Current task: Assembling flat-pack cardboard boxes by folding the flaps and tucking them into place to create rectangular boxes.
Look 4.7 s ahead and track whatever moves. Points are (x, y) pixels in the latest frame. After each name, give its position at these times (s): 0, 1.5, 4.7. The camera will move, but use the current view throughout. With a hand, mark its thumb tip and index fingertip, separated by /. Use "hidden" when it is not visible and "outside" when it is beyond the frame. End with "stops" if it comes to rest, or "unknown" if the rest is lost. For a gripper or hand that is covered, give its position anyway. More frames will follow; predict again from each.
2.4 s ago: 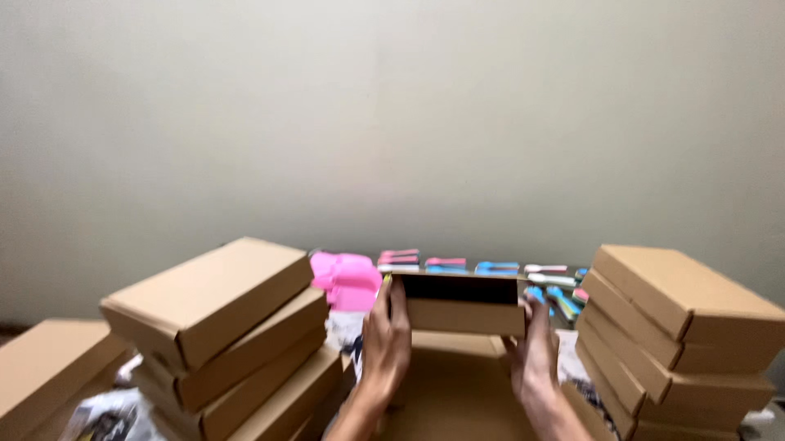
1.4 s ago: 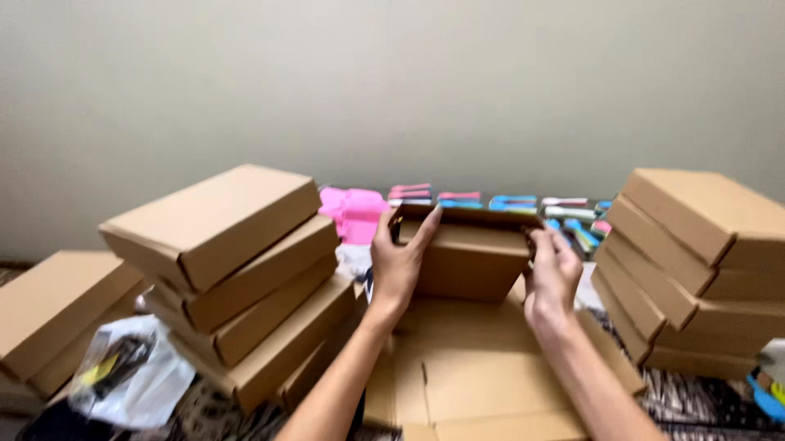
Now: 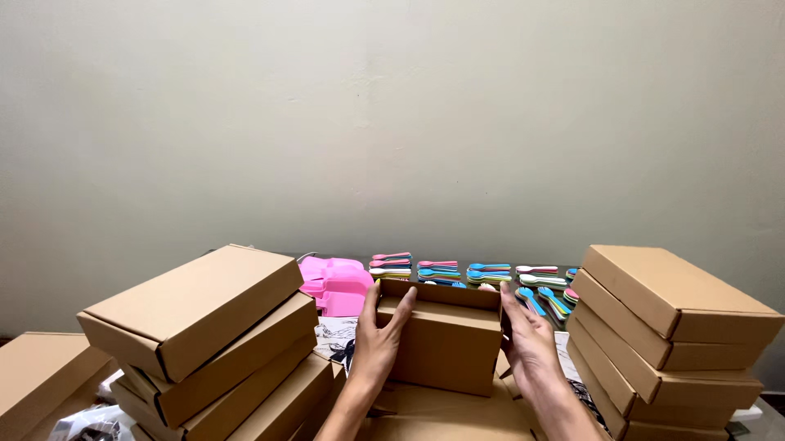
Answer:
folded brown cardboard box: (439, 334) (480, 267) outside
flat-pack brown cardboard box: (448, 414) (448, 414) (437, 367)
left hand: (410, 295)/(383, 279) (461, 307)/(431, 289) (420, 387)/(409, 381)
right hand: (502, 287)/(491, 289) (532, 310)/(525, 292) (475, 353)/(493, 332)

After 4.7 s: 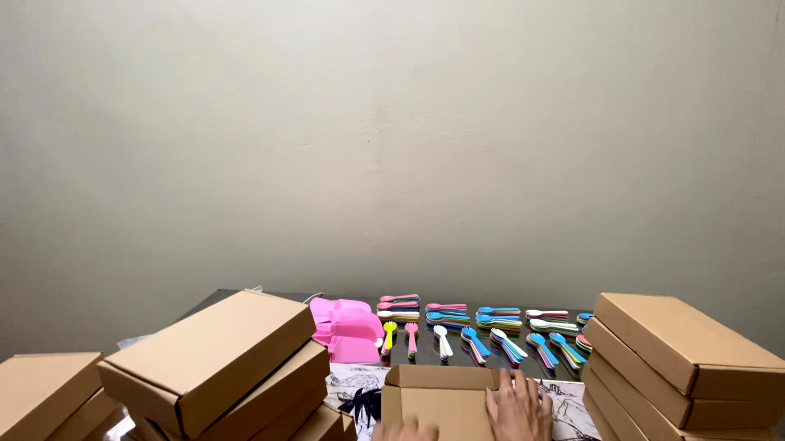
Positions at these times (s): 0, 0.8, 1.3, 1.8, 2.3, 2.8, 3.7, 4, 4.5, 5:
flat-pack brown cardboard box: (448, 407) (450, 423) (446, 416) (453, 417) (452, 403) (453, 405) (455, 368) (443, 359) (459, 347) (454, 307)
left hand: (430, 428)/(419, 421) (437, 410)/(414, 374) (388, 396)/(395, 347) (385, 394)/(409, 361) (384, 393)/(410, 356) (397, 387)/(365, 330) (391, 323)/(395, 329) (376, 318)/(382, 321) (421, 340)/(373, 297) (393, 315)/(376, 311)
right hand: (485, 393)/(501, 372) (477, 401)/(479, 379) (508, 386)/(501, 373) (514, 383)/(504, 366) (519, 373)/(499, 361) (511, 369)/(531, 345) (522, 340)/(526, 356) (502, 368)/(530, 392) (516, 340)/(517, 339) (537, 325)/(568, 301)

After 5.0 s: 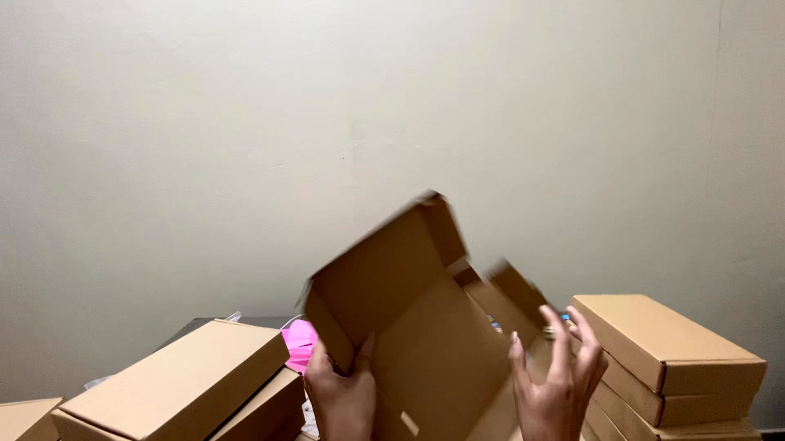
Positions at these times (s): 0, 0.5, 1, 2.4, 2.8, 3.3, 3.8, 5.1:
flat-pack brown cardboard box: (423, 331) (461, 352) (453, 337) (381, 318) (390, 314) (404, 313) (377, 308) (384, 304)
left hand: (372, 337)/(356, 334) (397, 385)/(404, 355) (406, 354)/(401, 368) (317, 340)/(319, 342) (339, 334)/(342, 340) unknown
right hand: (513, 337)/(541, 311) (501, 357)/(508, 345) (526, 346)/(549, 330) (486, 383)/(465, 349) (489, 354)/(478, 359) (531, 332)/(513, 330) (492, 364)/(482, 332) (469, 372)/(446, 350)

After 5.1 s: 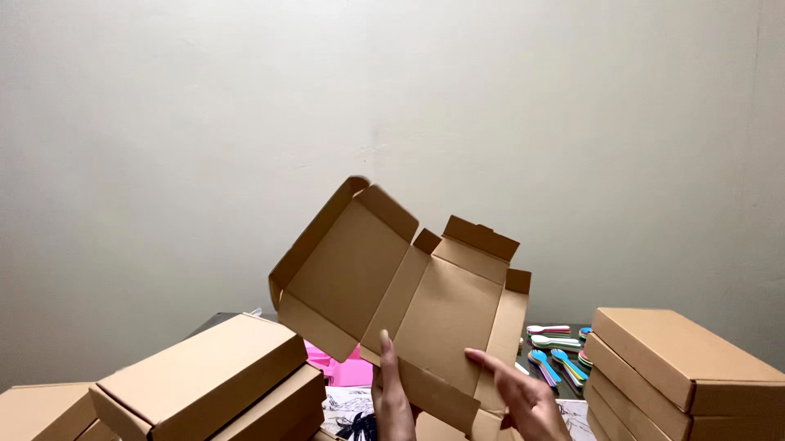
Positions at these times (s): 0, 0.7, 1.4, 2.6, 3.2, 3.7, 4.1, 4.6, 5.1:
flat-pack brown cardboard box: (405, 306) (413, 308) (407, 312) (431, 336) (443, 337) (460, 337) (467, 323) (471, 325) (447, 310)
left hand: (386, 340)/(406, 344) (407, 347)/(424, 371) (443, 361)/(426, 348) (406, 342)/(413, 332) (405, 348)/(402, 336) (395, 374)/(381, 324) (385, 387)/(381, 321) (406, 356)/(398, 335) (410, 360)/(383, 342)
right hand: (489, 379)/(466, 356) (511, 362)/(501, 370) (467, 381)/(461, 376) (503, 371)/(500, 359) (557, 350)/(559, 349) (581, 349)/(583, 355) (594, 341)/(594, 360) (627, 345)/(634, 339) (524, 360)/(534, 340)

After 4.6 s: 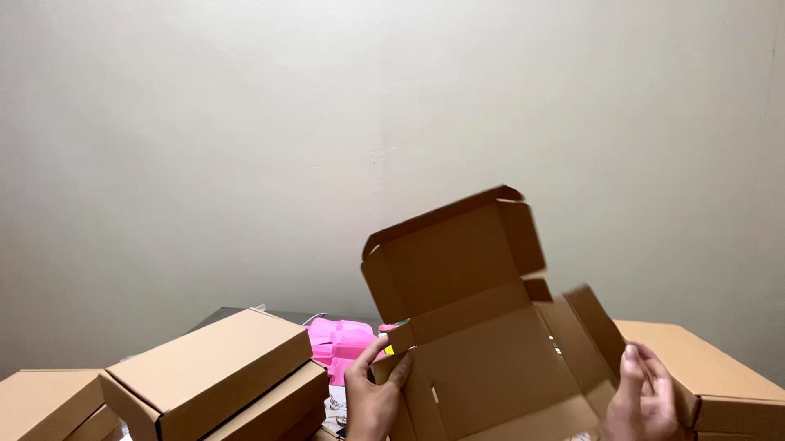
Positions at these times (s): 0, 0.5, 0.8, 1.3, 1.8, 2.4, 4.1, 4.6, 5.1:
flat-pack brown cardboard box: (476, 328) (452, 313) (443, 329) (425, 313) (439, 319) (421, 314) (444, 306) (422, 336) (461, 310)
left hand: (410, 356)/(403, 335) (414, 360)/(388, 342) (418, 358)/(414, 355) (410, 348)/(406, 348) (416, 358)/(401, 373) (403, 360)/(376, 353) (422, 364)/(410, 371) (433, 372)/(416, 352) (439, 375)/(423, 348)
right hand: (632, 354)/(640, 349) (528, 365)/(539, 346) (551, 358)/(561, 339) (498, 374)/(494, 337) (487, 382)/(488, 371) (464, 430)/(454, 361) (474, 386)/(522, 332) (434, 416)/(461, 365) (456, 390)/(467, 367)

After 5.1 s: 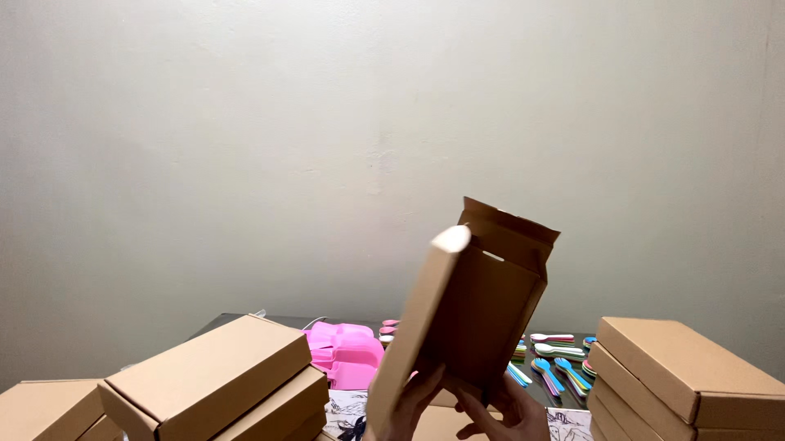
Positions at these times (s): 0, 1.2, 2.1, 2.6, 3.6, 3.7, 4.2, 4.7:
flat-pack brown cardboard box: (460, 312) (489, 322) (503, 344) (475, 335) (469, 366) (473, 361) (498, 354) (500, 351)
left hand: (439, 378)/(422, 351) (419, 368)/(407, 339) (482, 421)/(417, 330) (426, 380)/(394, 337) (436, 370)/(403, 318) (450, 387)/(403, 316) (457, 385)/(462, 371) (481, 415)/(459, 395)
right hand: (456, 393)/(467, 369) (446, 408)/(460, 398) (469, 400)/(459, 386) (525, 368)/(494, 363) (513, 380)/(501, 377) (523, 373)/(518, 395) (540, 366)/(535, 390) (548, 375)/(536, 373)

